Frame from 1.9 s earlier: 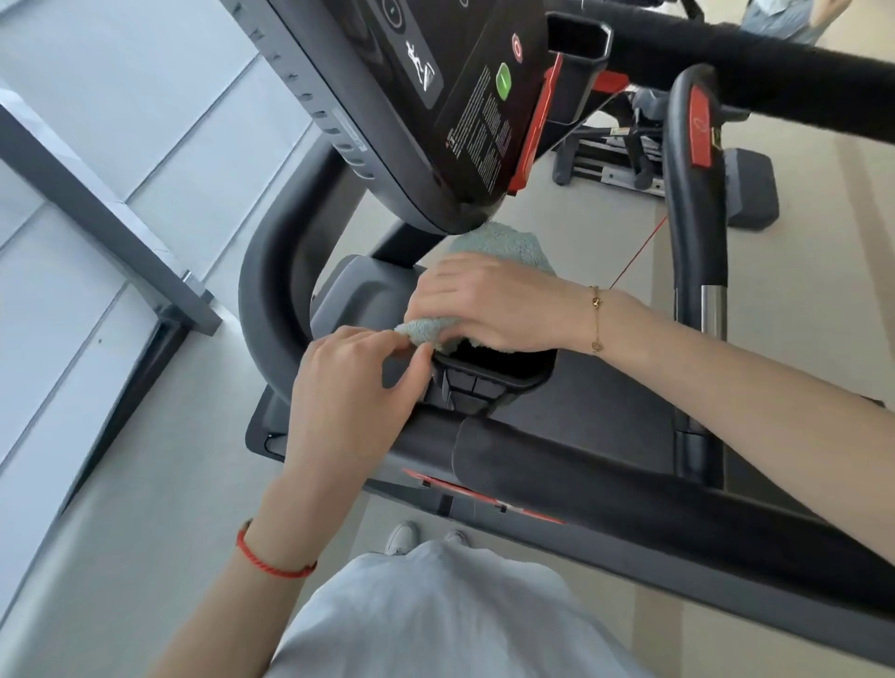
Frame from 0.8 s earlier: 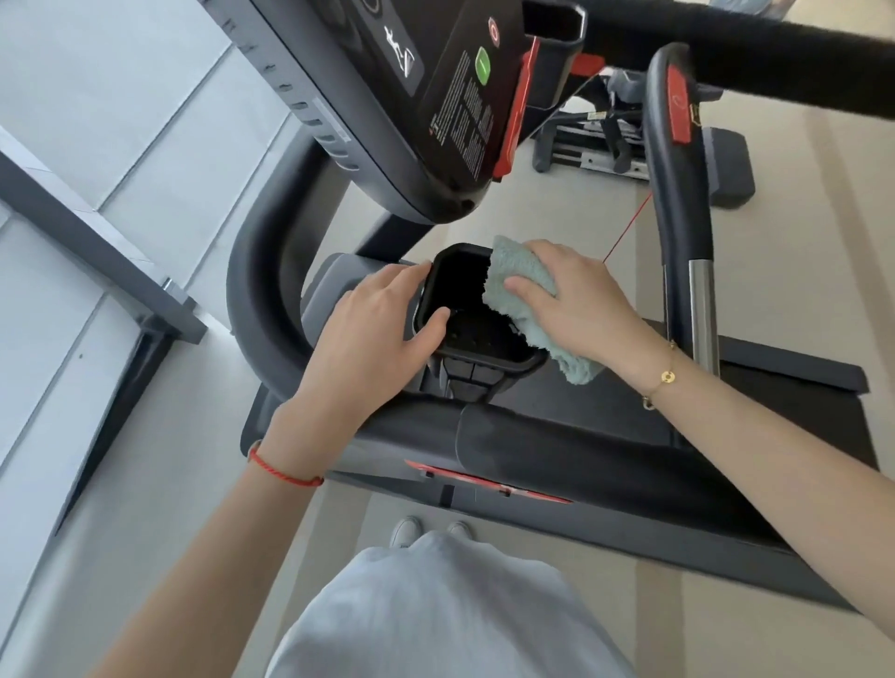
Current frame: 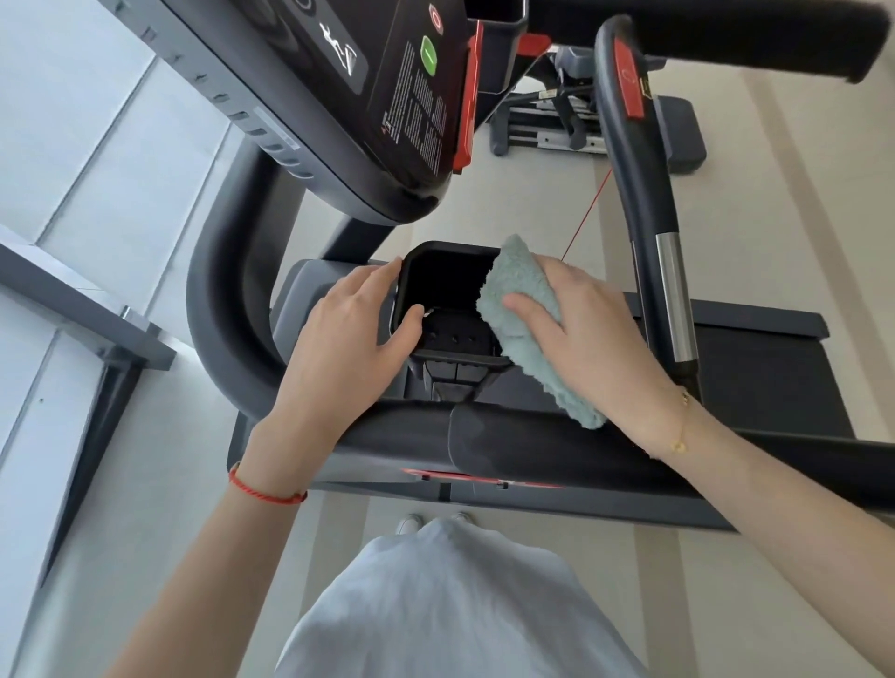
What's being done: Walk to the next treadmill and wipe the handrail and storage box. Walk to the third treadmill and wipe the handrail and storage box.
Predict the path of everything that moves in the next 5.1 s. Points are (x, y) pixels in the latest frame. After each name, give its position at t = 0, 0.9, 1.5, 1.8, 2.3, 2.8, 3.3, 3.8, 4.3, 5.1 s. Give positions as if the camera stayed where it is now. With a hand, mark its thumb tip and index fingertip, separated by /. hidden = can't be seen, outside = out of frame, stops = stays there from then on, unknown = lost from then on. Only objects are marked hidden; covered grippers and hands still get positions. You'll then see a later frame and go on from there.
light green cleaning cloth: (516, 326) (482, 369) (499, 332) (538, 327) (702, 516) outside outside outside hidden hidden
left hand: (415, 305)/(398, 259) (394, 308)/(394, 272) (400, 312)/(395, 273) (420, 333)/(418, 288) (584, 445)/(602, 418) outside outside outside unknown
right hand: (505, 292)/(518, 253) (456, 384)/(475, 357) (472, 324)/(497, 329) (529, 325)/(537, 312) (697, 518)/(715, 469) outside outside outside unknown

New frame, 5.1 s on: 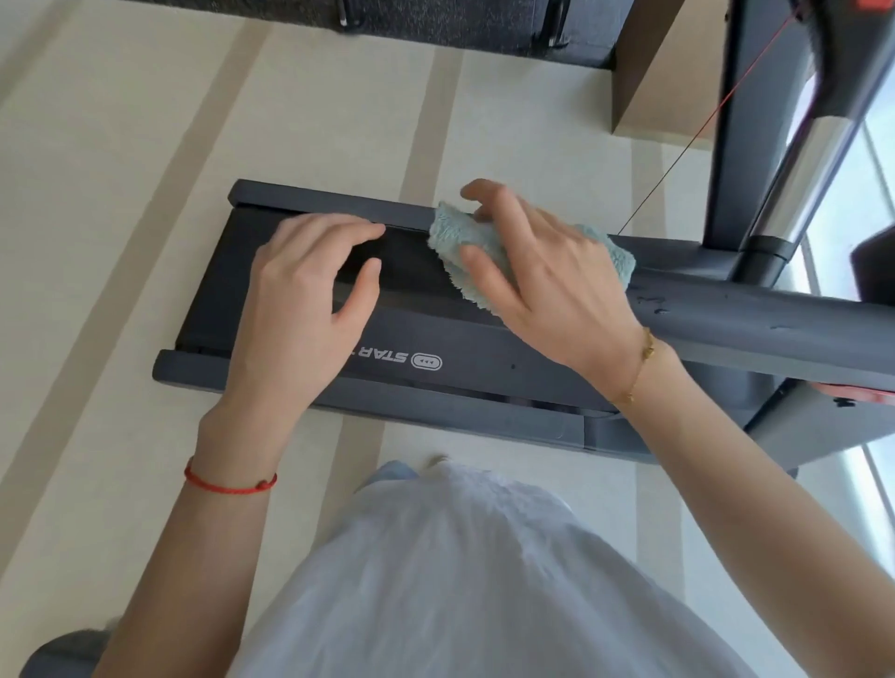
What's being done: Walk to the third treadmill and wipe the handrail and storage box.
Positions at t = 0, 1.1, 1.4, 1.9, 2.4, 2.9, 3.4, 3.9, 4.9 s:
light green cleaning cloth: (475, 245) (401, 247) (348, 236) (358, 242) (397, 241) (406, 233) (434, 231) (332, 226) (393, 222)
left hand: (366, 259)/(373, 232) (301, 235)/(312, 205) (287, 234)/(301, 212) (288, 236)/(306, 213) (292, 229)/(314, 210) (298, 227)/(320, 208) (297, 226)/(319, 207) (273, 234)/(293, 204) (326, 223)/(346, 213)
right hand: (466, 242)/(469, 202) (375, 235)/(375, 204) (320, 226)/(326, 202) (332, 232)/(340, 206) (380, 227)/(389, 210) (389, 219)/(408, 217) (418, 213)/(437, 223) (301, 215)/(325, 202) (380, 204)/(411, 228)

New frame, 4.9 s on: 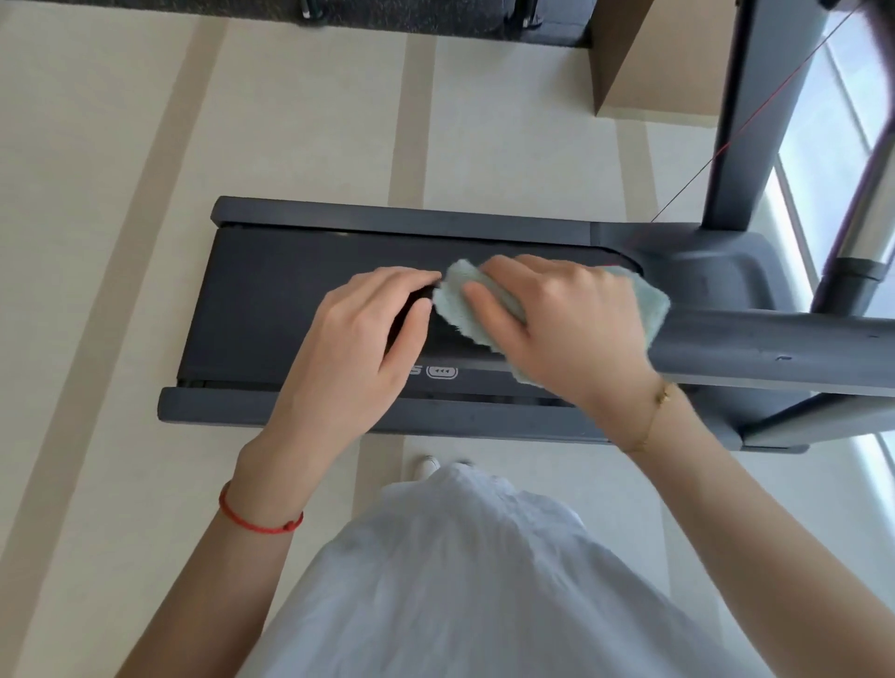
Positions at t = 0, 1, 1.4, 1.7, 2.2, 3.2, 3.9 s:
light green cleaning cloth: (487, 289) (489, 307) (543, 294) (526, 325) (610, 307) outside outside
left hand: (415, 299)/(427, 279) (418, 301)/(432, 279) (418, 302)/(433, 280) (418, 299)/(433, 278) (531, 320)/(528, 292) (844, 335)/(818, 319) outside/(880, 324)
right hand: (479, 276)/(499, 290) (491, 287)/(504, 294) (545, 280)/(560, 297) (523, 322)/(517, 283) (617, 301)/(617, 304) outside outside

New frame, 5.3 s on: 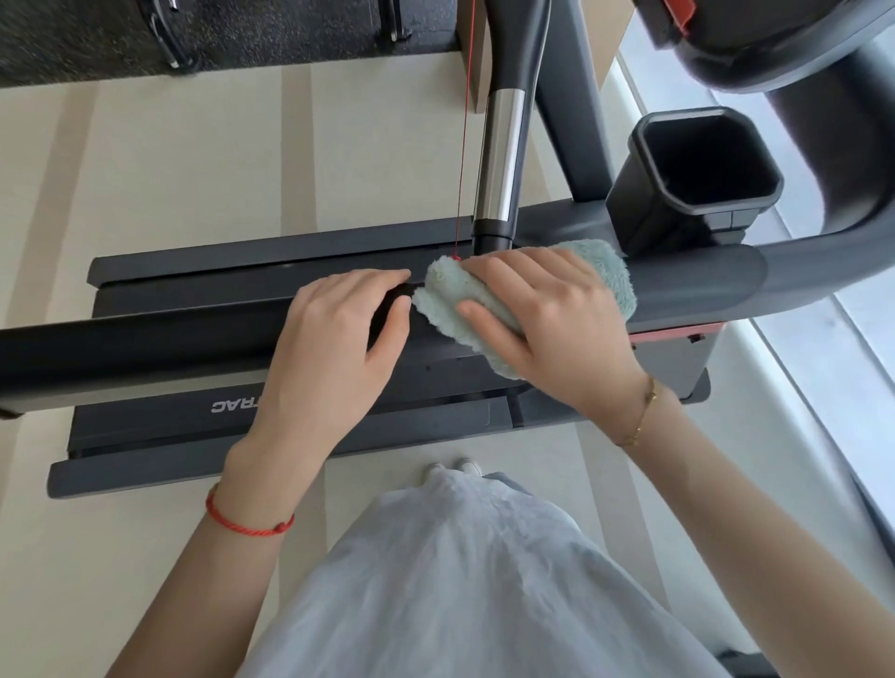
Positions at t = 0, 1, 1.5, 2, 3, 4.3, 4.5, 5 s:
light green cleaning cloth: (477, 295) (776, 193) (671, 137) (684, 137) (692, 138) (660, 152) (676, 133) (723, 141)
left hand: (401, 299)/(403, 278) (640, 228)/(631, 205) (680, 165)/(639, 147) (670, 173)/(634, 141) (669, 168)/(636, 133) (667, 172)/(630, 141) (669, 169)/(634, 135) (675, 159)/(645, 105)
right hand: (466, 292)/(474, 269) (779, 191)/(780, 171) (678, 135)/(653, 109) (693, 137)/(665, 110) (704, 137)/(689, 102) (671, 144)/(638, 119) (690, 128)/(666, 110) (727, 143)/(731, 98)

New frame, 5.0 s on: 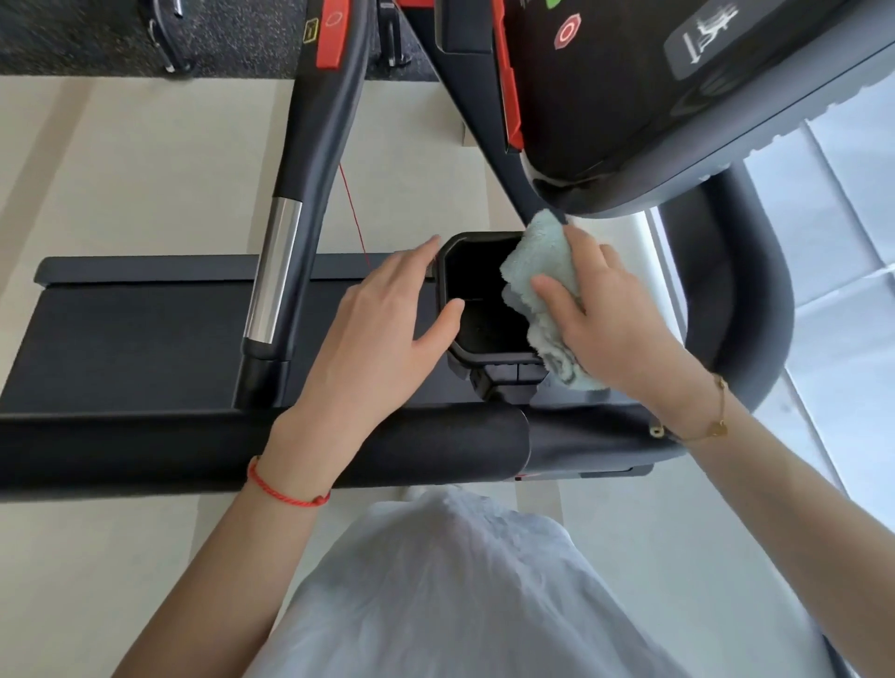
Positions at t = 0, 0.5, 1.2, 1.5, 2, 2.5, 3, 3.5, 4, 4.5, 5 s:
light green cleaning cloth: (541, 271) (549, 285) (467, 262) (476, 256) (471, 259) (510, 260) (495, 251) (479, 259) (560, 288) (500, 358) (513, 359)
left hand: (458, 296)/(438, 228) (457, 295)/(445, 228) (458, 296)/(439, 243) (459, 296)/(443, 245) (459, 296)/(440, 244) (460, 296)/(443, 242) (460, 293)/(444, 242) (460, 295)/(444, 243) (460, 296)/(446, 244) (431, 274)/(437, 244) (437, 277)/(445, 245)
right hand: (537, 277)/(555, 223) (548, 284)/(566, 229) (476, 264)/(451, 233) (484, 252)/(470, 226) (479, 260)/(458, 227) (518, 246)/(505, 211) (499, 252)/(481, 221) (478, 254)/(461, 219) (563, 272)/(580, 238) (497, 367)/(504, 341) (516, 367)/(531, 349)

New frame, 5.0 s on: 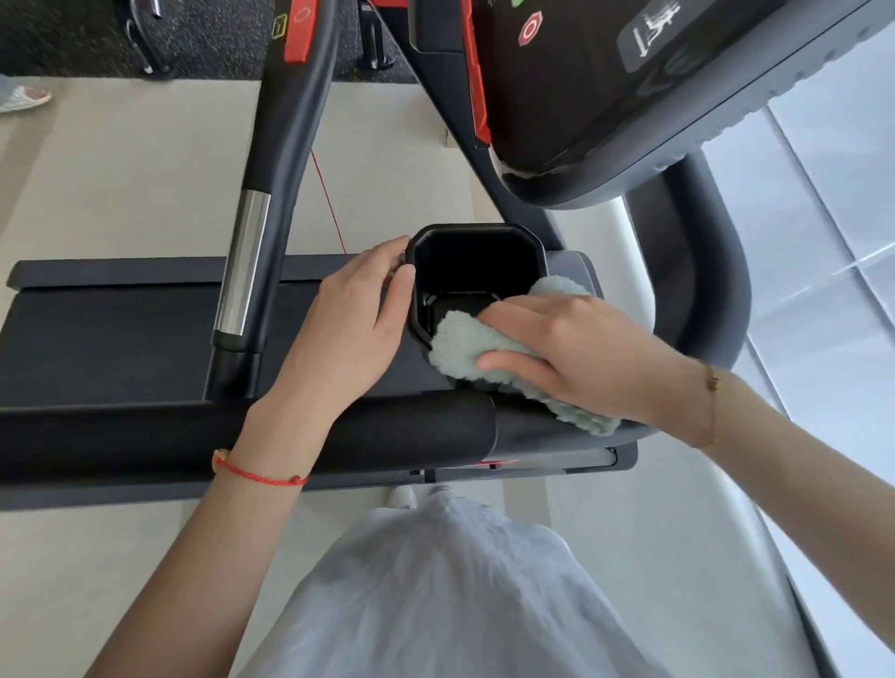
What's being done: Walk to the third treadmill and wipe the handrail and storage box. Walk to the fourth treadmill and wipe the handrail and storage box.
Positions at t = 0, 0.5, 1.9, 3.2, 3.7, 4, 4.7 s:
light green cleaning cloth: (478, 344) (429, 247) (466, 263) (212, 524) outside outside outside
left hand: (404, 266)/(413, 235) (410, 274)/(413, 251) (411, 274)/(409, 231) outside/(27, 667) outside outside outside
right hand: (479, 350)/(498, 336) (430, 254)/(435, 225) (463, 296)/(448, 215) (216, 556)/(176, 484) outside outside outside

